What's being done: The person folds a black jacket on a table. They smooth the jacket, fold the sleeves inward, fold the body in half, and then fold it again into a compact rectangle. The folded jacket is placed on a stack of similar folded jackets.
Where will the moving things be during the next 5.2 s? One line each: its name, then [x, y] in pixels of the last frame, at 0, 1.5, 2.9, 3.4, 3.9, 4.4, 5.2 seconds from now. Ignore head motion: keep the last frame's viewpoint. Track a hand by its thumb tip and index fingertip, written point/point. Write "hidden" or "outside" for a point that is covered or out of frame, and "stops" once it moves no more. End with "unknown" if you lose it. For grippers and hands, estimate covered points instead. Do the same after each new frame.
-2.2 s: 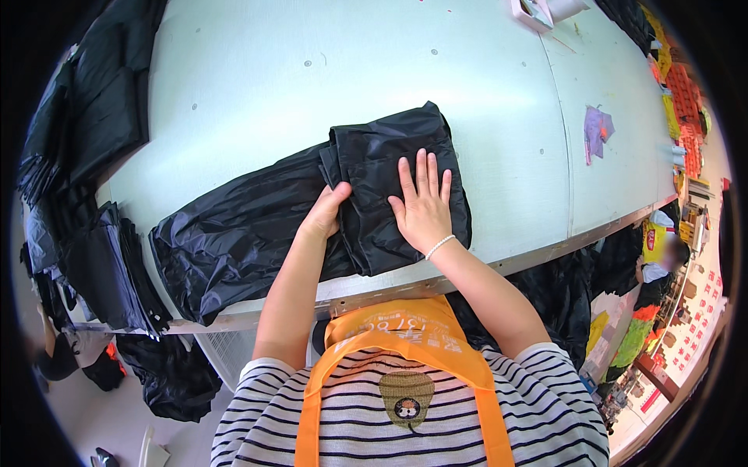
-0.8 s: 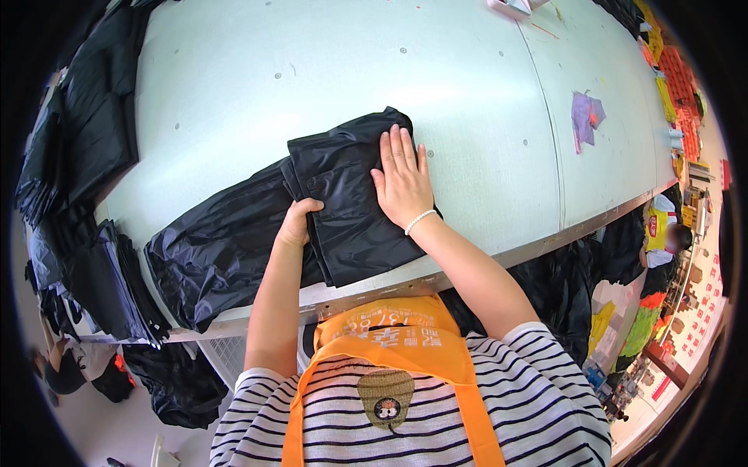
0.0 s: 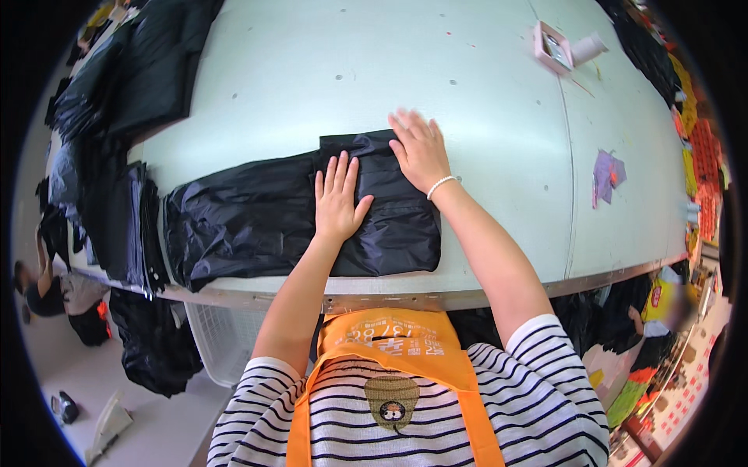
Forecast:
black jacket: [304, 216] [304, 216] [304, 216] [304, 216] [239, 222] [203, 192] [347, 182]
folded black pants: hidden hidden [324, 203] [342, 213] [325, 211] [325, 211] hidden
left hand: [370, 194]/[353, 159] [343, 252]/[350, 213] [332, 249]/[343, 225] [239, 215]/[221, 193] [186, 270]/[184, 282] [204, 289]/[199, 271] [400, 271]/[377, 250]
right hand: [395, 142]/[401, 121] [365, 216]/[362, 192] [382, 228]/[380, 208] [409, 224]/[403, 213] [353, 238]/[338, 202] [352, 233]/[340, 198] [392, 156]/[406, 140]

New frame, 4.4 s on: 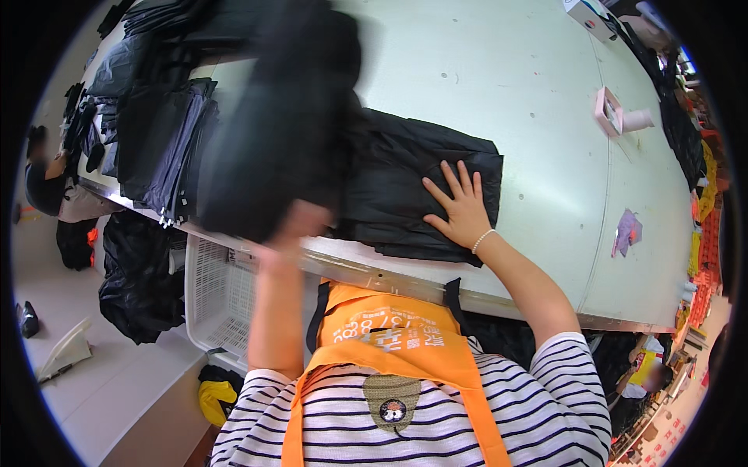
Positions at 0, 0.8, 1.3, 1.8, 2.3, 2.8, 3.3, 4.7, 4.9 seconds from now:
black jacket: [286, 128] [433, 187] [418, 222] [410, 221] [408, 229] [343, 151] [325, 150] [469, 262] [337, 257]
black zippered Himalaya pouch: [152, 146] [152, 146] [152, 146] [152, 146] [152, 146] [152, 146] [154, 154] [349, 166] [351, 145]
left hand: [296, 214]/[295, 194] [468, 262]/[450, 238] [373, 272]/[342, 230] [378, 277]/[348, 251] [374, 264]/[348, 249] [364, 216]/[356, 206] [197, 158]/[186, 150] [353, 196]/[354, 193] [350, 181]/[354, 176]
right hand: [426, 218]/[426, 181] [479, 160]/[487, 152] [475, 229]/[494, 210] [458, 207]/[483, 197] [424, 231]/[473, 200] [320, 215]/[339, 169] [353, 199]/[347, 160] [432, 315]/[467, 287] [361, 326]/[361, 291]

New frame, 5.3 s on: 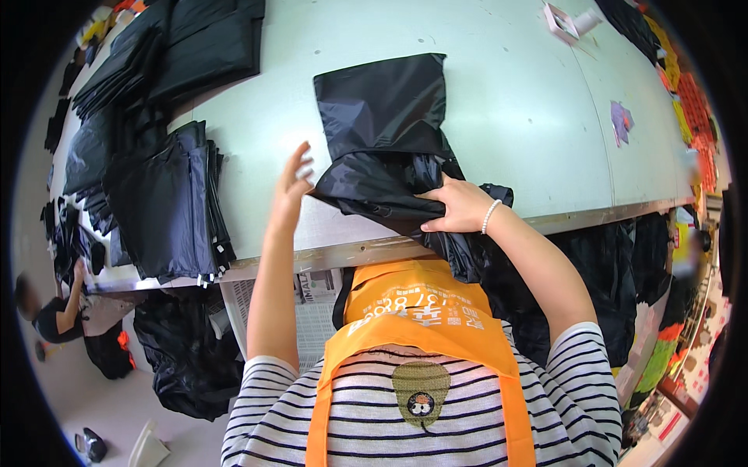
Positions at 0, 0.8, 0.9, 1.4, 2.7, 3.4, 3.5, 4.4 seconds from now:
black jacket: [397, 196] [461, 221] [461, 223] [473, 192] [401, 110] [441, 108] [434, 114] [461, 117]
black zippered Himalaya pouch: [382, 107] [382, 131] [381, 128] [395, 111] [393, 107] [408, 106] [407, 100] [405, 99]
left hand: [318, 186]/[317, 152] [423, 245]/[424, 225] [438, 229]/[431, 208] [453, 218]/[458, 199] [411, 195]/[400, 203] [407, 112]/[449, 79] [414, 149]/[452, 115] [432, 137]/[462, 103]
right hand: [427, 232]/[418, 200] [440, 187]/[448, 177] [442, 187]/[447, 179] [407, 195]/[408, 177] [418, 159]/[409, 174] [424, 166]/[418, 177] [427, 167]/[421, 178] [441, 145]/[447, 145]

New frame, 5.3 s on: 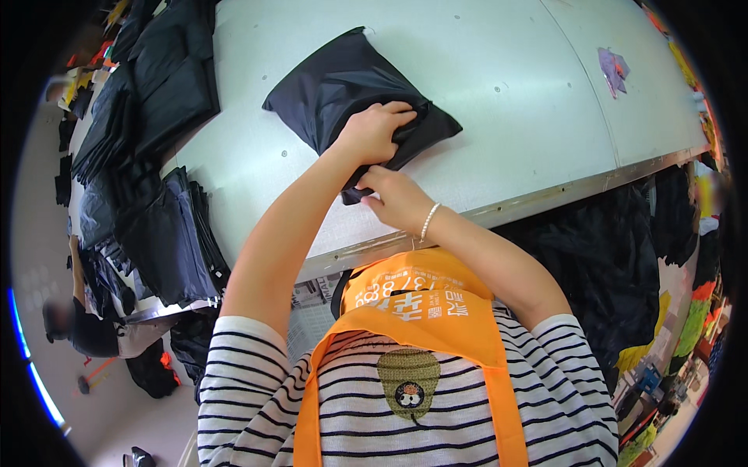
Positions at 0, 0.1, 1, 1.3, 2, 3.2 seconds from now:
black zippered Himalaya pouch: [354, 107] [356, 109] [378, 114] [377, 120] [383, 119] [389, 112]
left hand: [388, 138]/[415, 114] [394, 136]/[417, 110] [419, 146]/[434, 129] [446, 154]/[449, 146] [441, 114]/[441, 91] [456, 153]/[462, 114]
right hand: [368, 200]/[365, 191] [378, 194]/[378, 192] [434, 178]/[434, 179] [443, 186]/[441, 186] [451, 83]/[454, 91] [468, 121]/[468, 115]

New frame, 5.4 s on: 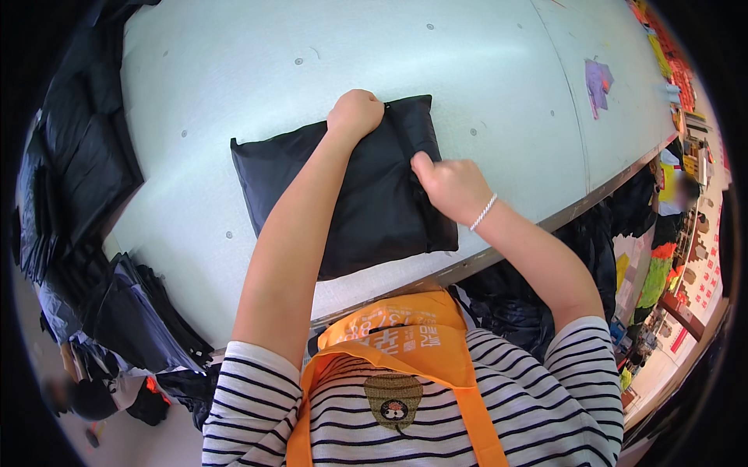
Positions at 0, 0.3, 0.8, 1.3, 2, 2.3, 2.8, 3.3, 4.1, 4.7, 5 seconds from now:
black zippered Himalaya pouch: [351, 187] [356, 186] [354, 190] [353, 187] [355, 187] [352, 184] [355, 186] [354, 186] [362, 247] [334, 371] [260, 356]
left hand: [376, 105]/[371, 107] [400, 126]/[370, 110] [404, 129]/[371, 117] [402, 126]/[368, 116] [405, 125]/[370, 115] [402, 124]/[368, 114] [405, 125]/[369, 112] [404, 125]/[368, 112] [319, 282]/[283, 278] [344, 393]/[338, 394] [303, 390]/[302, 387]
right hand: [422, 177]/[425, 174] [421, 171]/[421, 155] [415, 155]/[417, 154] [410, 151]/[412, 140] [413, 158]/[419, 158] [423, 201]/[426, 195] [411, 161]/[418, 157] [436, 251]/[439, 248] [441, 210]/[443, 192] [347, 347]/[318, 328] [299, 336]/[289, 319]

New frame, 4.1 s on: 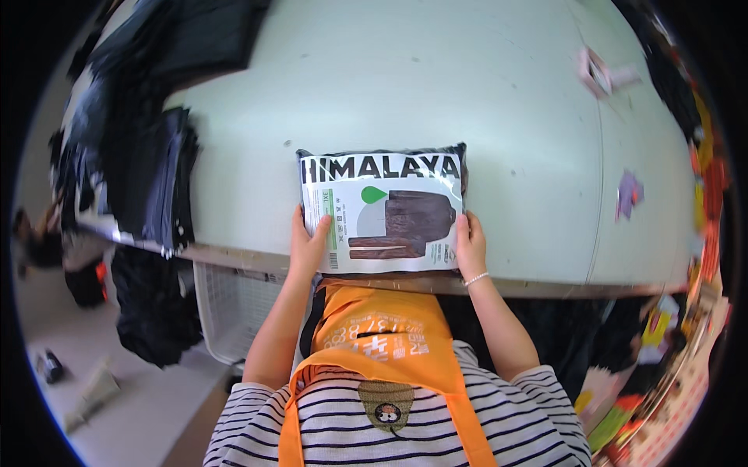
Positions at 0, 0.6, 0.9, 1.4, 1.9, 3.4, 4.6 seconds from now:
black zippered Himalaya pouch: [382, 210] [283, 325] [224, 277] hidden hidden hidden hidden
black jacket: hidden hidden hidden hidden [548, 379] [407, 446] [488, 460]
left hand: [330, 219]/[300, 202] [277, 358]/[269, 359] [239, 338]/[239, 338] [273, 258]/[272, 250] [449, 300]/[452, 297] [241, 391]/[199, 361] [289, 461]/[241, 427]
right hand: [459, 218]/[465, 211] [311, 305]/[297, 272] [271, 278]/[272, 258] [422, 314]/[426, 311] [540, 376]/[547, 393] [615, 453]/[630, 442] [674, 400]/[683, 394]

